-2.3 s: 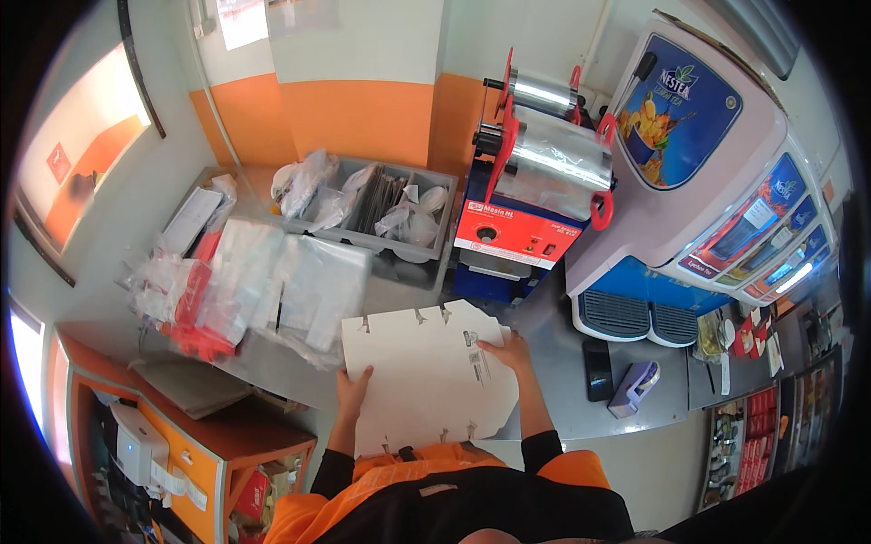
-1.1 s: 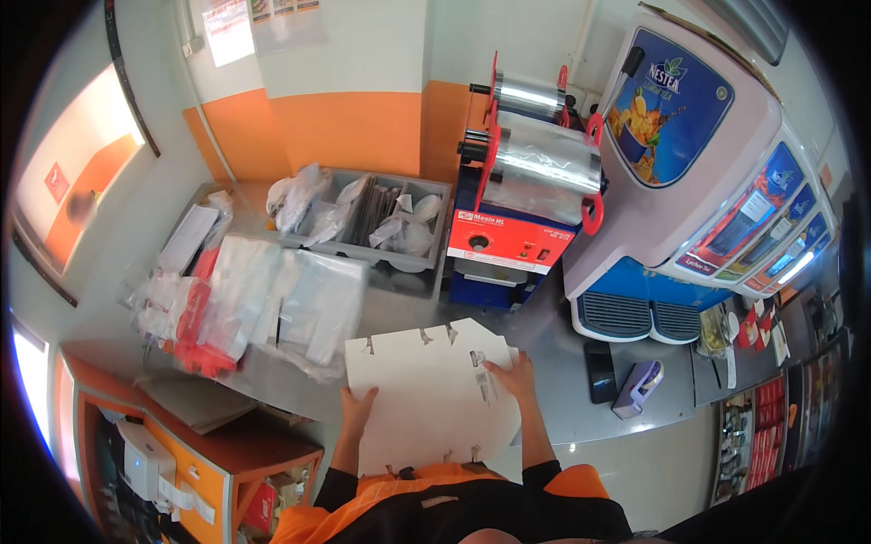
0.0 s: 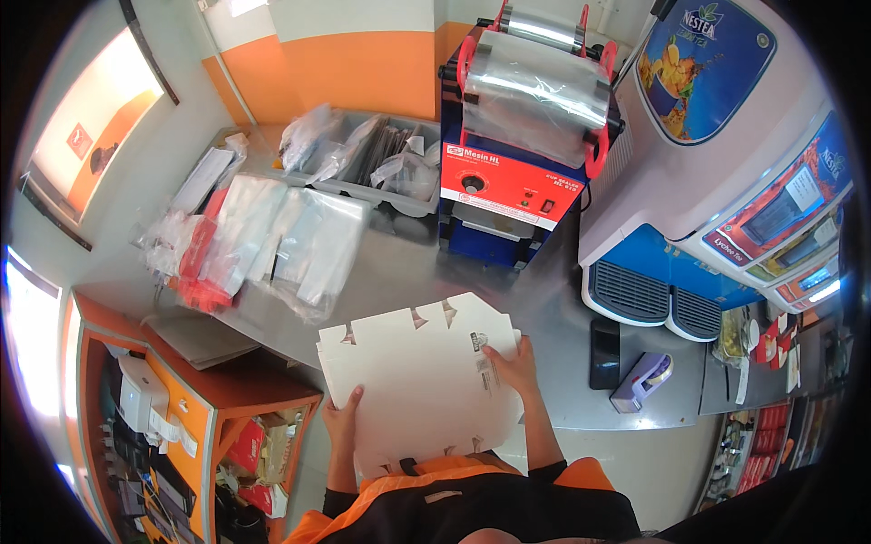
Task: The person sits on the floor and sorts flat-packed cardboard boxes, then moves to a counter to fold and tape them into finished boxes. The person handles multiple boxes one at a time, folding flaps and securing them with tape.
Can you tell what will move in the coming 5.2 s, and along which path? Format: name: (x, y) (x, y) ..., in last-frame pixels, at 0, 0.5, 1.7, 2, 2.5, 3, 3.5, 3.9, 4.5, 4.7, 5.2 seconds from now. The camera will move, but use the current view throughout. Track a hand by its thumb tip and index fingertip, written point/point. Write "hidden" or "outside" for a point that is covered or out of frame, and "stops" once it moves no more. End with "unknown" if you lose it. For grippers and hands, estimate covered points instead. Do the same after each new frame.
stack of flat white cardboard box blanks: (421, 381) (432, 326) (432, 340) (434, 334) (438, 324) (431, 327) (438, 324) (440, 332) (443, 323) (440, 328) (425, 334)
left hand: (359, 390)/(351, 387) (345, 346)/(331, 323) (358, 344)/(316, 291) (352, 327)/(318, 295) (340, 318)/(317, 292) (323, 324)/(307, 300) (320, 331)/(305, 303) (336, 328)/(312, 287) (335, 326)/(317, 298) (338, 331)/(319, 301) (350, 333)/(326, 301)
right hand: (485, 352)/(513, 339) (514, 332)/(552, 307) (562, 337)/(567, 322) (560, 341)/(569, 338) (551, 352)/(551, 342) (540, 356)/(540, 343) (545, 358)/(546, 357) (551, 344)/(544, 346) (562, 333)/(573, 329) (547, 342)/(563, 329) (491, 352)/(490, 339)

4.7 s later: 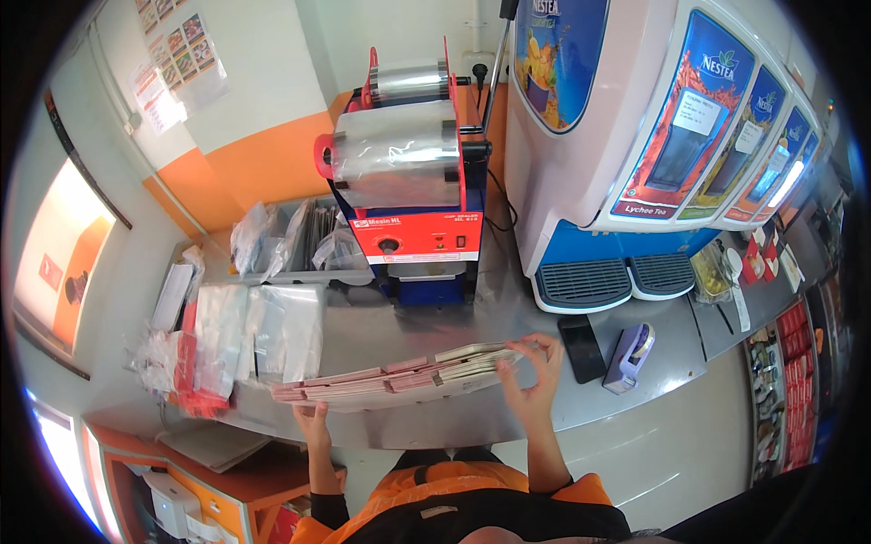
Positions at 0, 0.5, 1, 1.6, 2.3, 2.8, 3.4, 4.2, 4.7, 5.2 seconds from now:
stack of flat white cardboard box blanks: (406, 378) (393, 387) (396, 387) (383, 390) (377, 389) (373, 386) (376, 376) (379, 387) stops
left hand: (324, 404)/(302, 382) (333, 403)/(307, 381) (340, 401)/(317, 381) (341, 403)/(285, 374) (342, 406)/(281, 381) (344, 401)/(292, 385) (343, 396)/(287, 381) (341, 400)/(283, 365) (337, 398)/(279, 363) (333, 398)/(283, 364)
right hand: (500, 363)/(511, 347) (447, 387)/(439, 377) (451, 383)/(450, 379) (408, 382)/(407, 379) (389, 380)/(389, 376) (392, 357)/(394, 350) (372, 380)/(370, 368) (409, 373)/(405, 369) (409, 371)/(412, 364) (417, 363)/(418, 353)

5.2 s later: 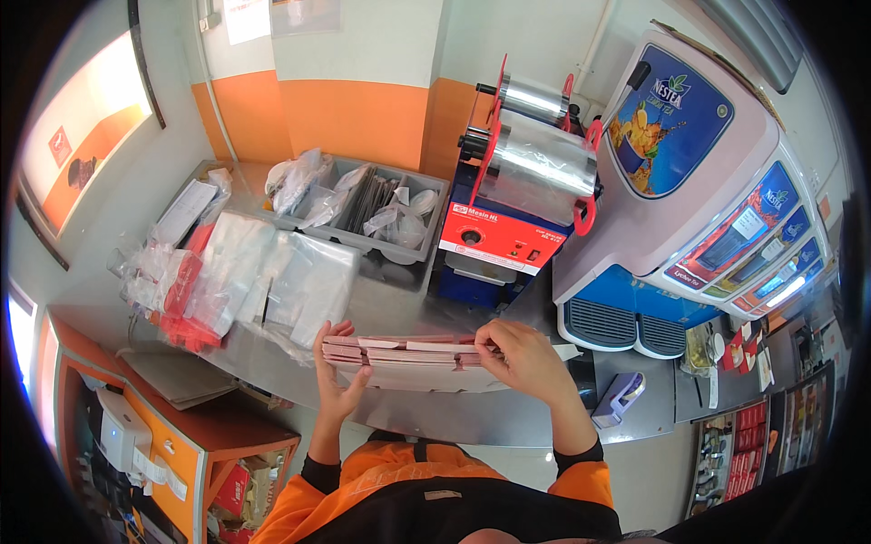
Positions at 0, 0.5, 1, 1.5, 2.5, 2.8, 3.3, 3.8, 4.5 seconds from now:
left hand: (373, 369)/(325, 320) (369, 371)/(313, 324) (368, 370)/(330, 344) (346, 357)/(346, 350) (351, 350)/(352, 334) (350, 348)/(350, 334) (340, 338)/(345, 337) (332, 359)/(325, 325) (360, 372)/(340, 345)
right hand: (483, 352)/(489, 343) (471, 350)/(476, 340) (482, 357)/(486, 350) (479, 355)/(484, 346) (537, 352)/(534, 346) (463, 364)/(457, 353) (535, 426)/(572, 333) (514, 374)/(540, 320) (505, 376)/(523, 354)

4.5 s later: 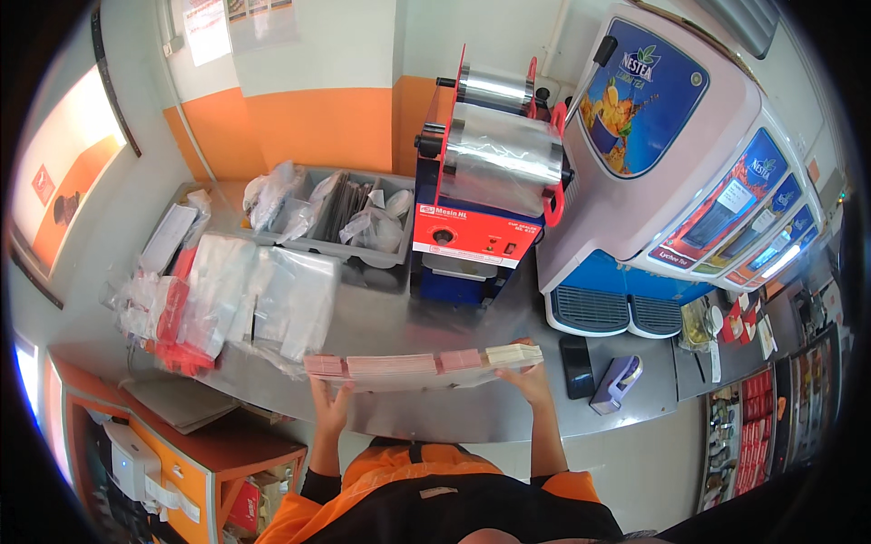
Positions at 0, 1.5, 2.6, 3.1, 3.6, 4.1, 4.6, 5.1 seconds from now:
stack of flat white cardboard box blanks: (422, 370) (465, 364) (467, 360) (456, 355) (450, 353) stops
strip of clear tape: hidden hidden (579, 430) (406, 350) (399, 352) (402, 355) hidden hidden
left hand: (349, 381)/(327, 356) (400, 379)/(402, 354) (395, 369)/(398, 344) (406, 361)/(394, 328) (403, 361)/(392, 331) (407, 364)/(392, 332) (405, 357)/(404, 339) (415, 364)/(400, 344)
right hand: (494, 372)/(512, 349) (634, 392)/(631, 403) (584, 419)/(577, 424) (414, 356)/(410, 336) (410, 358)/(414, 319) (413, 354)/(425, 320) (416, 365)/(447, 320) (439, 365)/(484, 337)

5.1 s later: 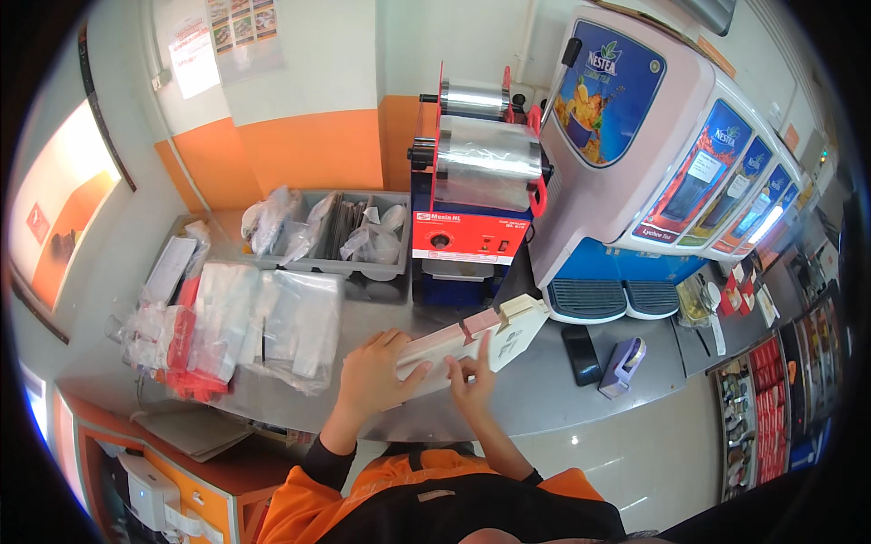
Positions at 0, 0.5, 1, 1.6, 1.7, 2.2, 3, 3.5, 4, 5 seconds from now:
stack of flat white cardboard box blanks: (453, 350) (449, 351) (440, 359) (466, 354) (479, 355) (473, 353) (473, 352) (474, 353) (466, 355) (455, 354)
strip of clear tape: hidden hidden hidden hidden hidden (620, 377) (609, 389) (609, 388) (590, 400) (456, 330)
left hand: (425, 362)/(408, 345) (413, 367)/(392, 350) (383, 405)/(376, 387) (432, 356)/(427, 330) (436, 356)/(432, 330) (430, 356)/(425, 329) (429, 353)/(425, 323) (435, 350)/(443, 321) (446, 349)/(451, 324) (450, 346)/(450, 317)
right hand: (446, 364)/(486, 332) (505, 332)/(515, 320) (455, 356)/(493, 317) (618, 330)/(634, 326) (636, 356)/(643, 366) (625, 380)/(619, 382) (604, 393)/(599, 399) (607, 389)/(603, 396) (587, 391)/(586, 398) (460, 340)/(488, 301)

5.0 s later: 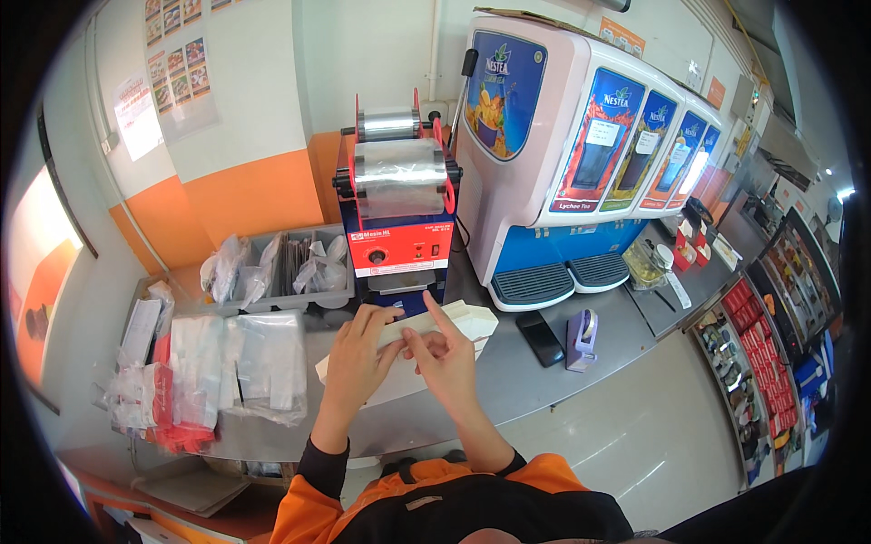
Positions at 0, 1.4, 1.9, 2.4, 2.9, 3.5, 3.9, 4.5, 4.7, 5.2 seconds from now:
stack of flat white cardboard box blanks: (406, 350) (413, 363) (435, 346) (436, 344) (437, 342) (436, 338) (433, 340) (424, 341) stops
strip of clear tape: hidden hidden hidden (585, 346) (583, 363) (578, 372) (504, 350) (424, 329) (426, 329) hidden
left hand: (400, 344)/(392, 316) (350, 407)/(329, 384) (433, 354)/(425, 330) (434, 352)/(424, 328) (431, 349)/(423, 326) (433, 345)/(425, 322) (434, 338)/(424, 314) (431, 337)/(416, 308) (431, 341)/(427, 316) (438, 341)/(424, 327)
right hand: (406, 335)/(426, 298) (429, 367)/(433, 331) (581, 320)/(589, 325) (585, 349)/(581, 355) (592, 372)/(589, 376) (579, 377)/(576, 381) (507, 344)/(504, 337) (437, 325)/(442, 304) (436, 326)/(449, 296) (454, 340)/(522, 306)

